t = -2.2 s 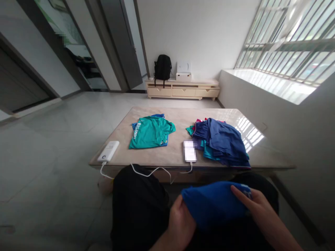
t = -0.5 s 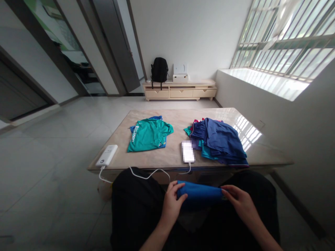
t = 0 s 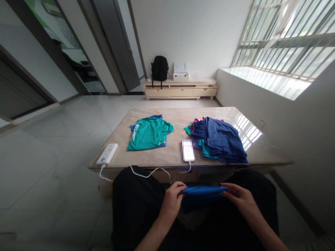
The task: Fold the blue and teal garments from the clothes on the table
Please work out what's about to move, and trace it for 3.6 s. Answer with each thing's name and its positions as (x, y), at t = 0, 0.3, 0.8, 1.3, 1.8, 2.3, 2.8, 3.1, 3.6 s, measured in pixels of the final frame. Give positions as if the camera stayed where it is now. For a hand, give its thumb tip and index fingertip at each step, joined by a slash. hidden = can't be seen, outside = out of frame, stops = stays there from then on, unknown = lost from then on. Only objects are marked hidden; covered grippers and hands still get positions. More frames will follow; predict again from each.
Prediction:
blue garment with white logo: (202, 195) (202, 196) (205, 193) (218, 186) (214, 137) stops
left hand: (182, 194)/(189, 188) (180, 188)/(186, 188) (182, 184)/(188, 181) (189, 169)/(196, 168) (208, 112)/(204, 106) (153, 141)/(149, 136) (152, 143)/(149, 138) (151, 141)/(148, 137) (141, 127)/(141, 128)
right hand: (222, 192)/(220, 185) (225, 188)/(223, 187) (236, 184)/(235, 183) (265, 175)/(262, 173) (236, 112)/(238, 107) (236, 137)/(233, 133) (234, 141)/(231, 137) (232, 141)/(229, 137) (207, 148)/(202, 146)

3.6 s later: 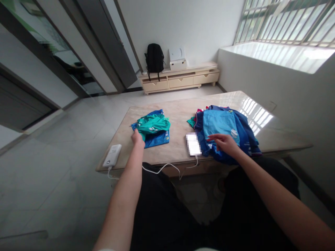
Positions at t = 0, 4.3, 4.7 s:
teal shirt with white lettering: (153, 125) (238, 166) (248, 185)
left hand: (141, 125)/(141, 126) (214, 175)/(211, 165) (212, 194)/(213, 192)
right hand: (214, 140)/(208, 138) (274, 144)/(277, 129) (293, 162)/(296, 153)

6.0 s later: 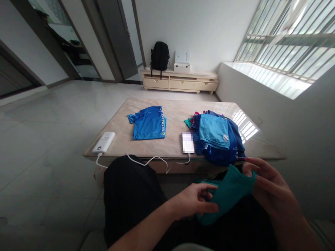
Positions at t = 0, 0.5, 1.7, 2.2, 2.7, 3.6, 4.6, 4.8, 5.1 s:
teal shirt with white lettering: (228, 192) (223, 183) (216, 185) (225, 183) (230, 183) (227, 182) (204, 196) stops
left hand: (220, 213)/(217, 189) (213, 189)/(209, 184) (199, 190)/(198, 189) (196, 193)/(196, 192) (193, 187)/(195, 186) (187, 184)/(190, 181) (205, 187)/(206, 186) (201, 191)/(200, 188) (185, 194)/(188, 194)
right hand: (253, 173)/(247, 159) (248, 167)/(241, 157) (236, 181)/(231, 177) (256, 174)/(249, 169) (263, 175)/(257, 169) (267, 170)/(262, 164) (205, 191)/(202, 188) (206, 187)/(203, 189) (211, 183)/(211, 186)

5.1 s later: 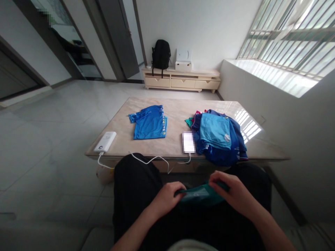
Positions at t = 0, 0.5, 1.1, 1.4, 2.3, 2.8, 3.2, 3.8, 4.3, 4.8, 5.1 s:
teal shirt with white lettering: (202, 197) (207, 189) (211, 184) (213, 186) (210, 187) (213, 188) (214, 187) (215, 218) (214, 221) (202, 190) (195, 183)
left hand: (185, 194)/(188, 194) (186, 188)/(189, 187) (172, 187)/(179, 182) (175, 184)/(176, 187) (169, 181)/(173, 176) (159, 176)/(169, 173) (165, 179)/(170, 176) (207, 204)/(215, 208) (215, 206)/(223, 203) (198, 178)/(201, 177) (194, 172)/(196, 170)
right hand: (211, 184)/(211, 187) (224, 176)/(223, 178) (243, 167)/(241, 166) (246, 168)/(245, 168) (248, 172)/(247, 170) (256, 178)/(254, 178) (260, 175)/(260, 176) (222, 200)/(221, 201) (213, 203)/(212, 197) (217, 186)/(210, 178) (210, 191)/(206, 181)

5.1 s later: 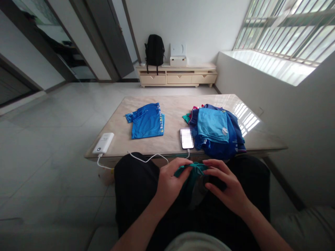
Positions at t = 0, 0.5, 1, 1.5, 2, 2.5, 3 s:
left hand: (191, 167)/(193, 166) (188, 168)/(190, 167) (184, 163)/(184, 162) (183, 165)/(187, 164) (182, 168)/(188, 168) (175, 169)/(182, 167) (175, 170)/(180, 163)
right hand: (207, 184)/(204, 175) (202, 174)/(198, 171) (215, 174)/(209, 168) (217, 172)/(212, 172) (207, 176)/(203, 174) (206, 175)/(203, 175) (210, 178)/(208, 176)

